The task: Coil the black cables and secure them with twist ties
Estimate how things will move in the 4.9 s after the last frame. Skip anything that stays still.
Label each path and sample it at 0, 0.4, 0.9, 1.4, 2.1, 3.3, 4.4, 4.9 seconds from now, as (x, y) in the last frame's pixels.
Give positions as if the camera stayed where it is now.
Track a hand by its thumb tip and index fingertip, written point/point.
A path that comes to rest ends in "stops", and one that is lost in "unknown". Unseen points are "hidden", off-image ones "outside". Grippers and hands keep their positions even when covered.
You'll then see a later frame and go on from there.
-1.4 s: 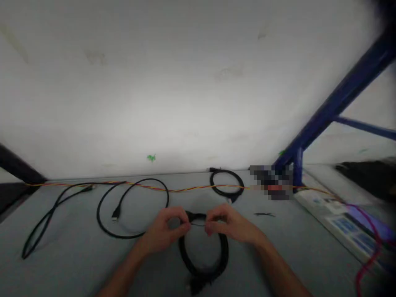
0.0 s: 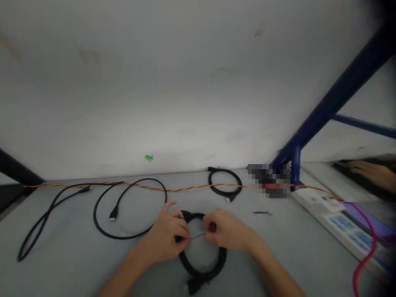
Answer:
long black HDMI cable: (202, 248) (202, 248) (202, 248) (199, 245) (195, 234) stops
black twist tie: (197, 236) (199, 232) (235, 212) (245, 212) (259, 211) stops
left hand: (188, 241)/(189, 250) (188, 234)/(191, 243) (186, 223)/(195, 216) (184, 223)/(195, 211) (182, 208)/(184, 206) (205, 247)/(206, 252) (197, 242)/(200, 241) (198, 242)/(200, 242)
right hand: (211, 239)/(213, 238) (212, 234)/(215, 234) (242, 217)/(247, 219) unknown

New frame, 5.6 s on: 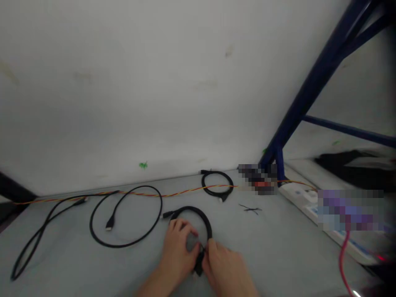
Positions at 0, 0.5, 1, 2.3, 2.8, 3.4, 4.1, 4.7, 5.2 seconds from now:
long black HDMI cable: (191, 234) (190, 234) (189, 234) (194, 231) (193, 228) (193, 225) (202, 240) (197, 222) (201, 227)
long black twist tie: (204, 249) (204, 249) (203, 250) (210, 248) (207, 247) (212, 243) hidden hidden hidden
left hand: (194, 245)/(198, 239) (194, 245)/(198, 240) (195, 244)/(197, 240) (206, 251)/(203, 250) unknown
right hand: (214, 255)/(207, 258) (214, 256)/(206, 259) (211, 259)/(204, 259) (210, 250)/(209, 253) (209, 246)/(204, 241) (214, 246)/(222, 263) (202, 235)/(210, 254) (211, 235)/(206, 222) unknown

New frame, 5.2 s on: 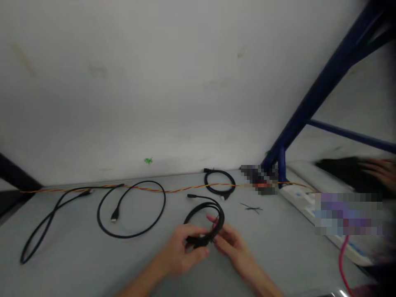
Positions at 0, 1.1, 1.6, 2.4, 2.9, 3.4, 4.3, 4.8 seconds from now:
long black HDMI cable: (204, 222) (200, 220) (203, 228) (203, 224) (203, 224) (203, 224) (204, 218) (198, 231)
long black twist tie: hidden (215, 236) (231, 206) (215, 239) (219, 244) (211, 239) (266, 216) (272, 219)
left hand: (208, 254)/(208, 236) (208, 251)/(209, 240) (209, 264)/(210, 257) (198, 234)/(195, 243) (203, 239)/(205, 246) (188, 249)/(197, 255) (197, 230)/(196, 214) (187, 216)/(185, 205)

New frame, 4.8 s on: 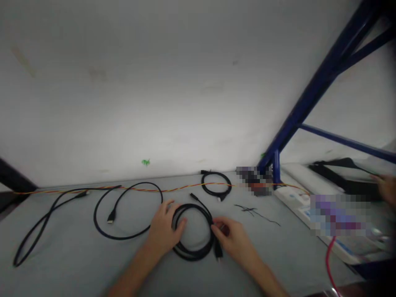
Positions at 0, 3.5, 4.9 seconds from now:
long black HDMI cable: (194, 232) (145, 243) (102, 228)
left hand: (184, 217)/(182, 206) (88, 234)/(91, 214) (138, 200)/(140, 193)
right hand: (211, 225)/(210, 224) (168, 57)/(173, 63) (95, 200)/(90, 198)

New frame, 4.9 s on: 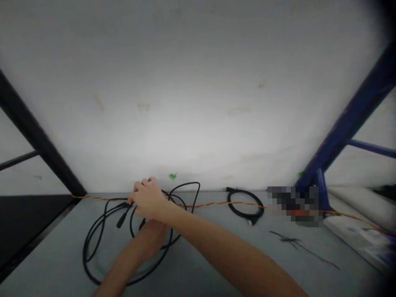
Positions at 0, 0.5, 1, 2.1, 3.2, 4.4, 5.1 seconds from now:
long black HDMI cable: (139, 235) (146, 236) (149, 224) stops
short black HDMI cable: (245, 205) (245, 205) (247, 200) (223, 259) (226, 268) (226, 266) (223, 256)
black twist tie: hidden hidden hidden hidden (221, 234) (228, 222) (254, 223)
left hand: (170, 212)/(170, 205) (134, 240)/(123, 218) (219, 252)/(229, 249) (206, 219)/(208, 214) (211, 243)/(212, 241) (217, 236)/(216, 237) (211, 229)/(211, 227)
right hand: (134, 208)/(131, 206) (116, 219)/(103, 204) (234, 208)/(227, 206) (216, 275)/(215, 280) (224, 241)/(216, 238) (230, 216)/(231, 226) (250, 221)/(247, 223)

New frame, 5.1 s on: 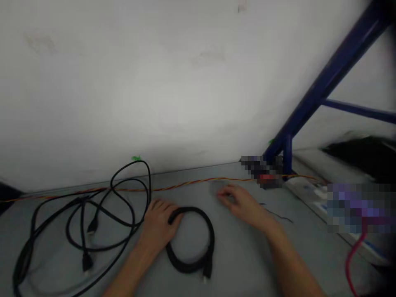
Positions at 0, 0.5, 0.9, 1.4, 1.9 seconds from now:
short black HDMI cable: (191, 240) (186, 233) (183, 228) (182, 222) (185, 227)
black twist tie: (223, 201) (240, 198) (240, 198) (240, 198) hidden
black twist tie: hidden (206, 238) (203, 235) (198, 227) (224, 201)
left hand: (181, 213)/(181, 210) (178, 215)/(187, 206) (206, 252)/(203, 249) (195, 238)/(194, 240) (183, 246)/(191, 245)
right hand: (220, 197)/(217, 199) (211, 241)/(208, 243) (211, 241)/(207, 241) (199, 226)/(206, 224) (223, 196)/(225, 198)

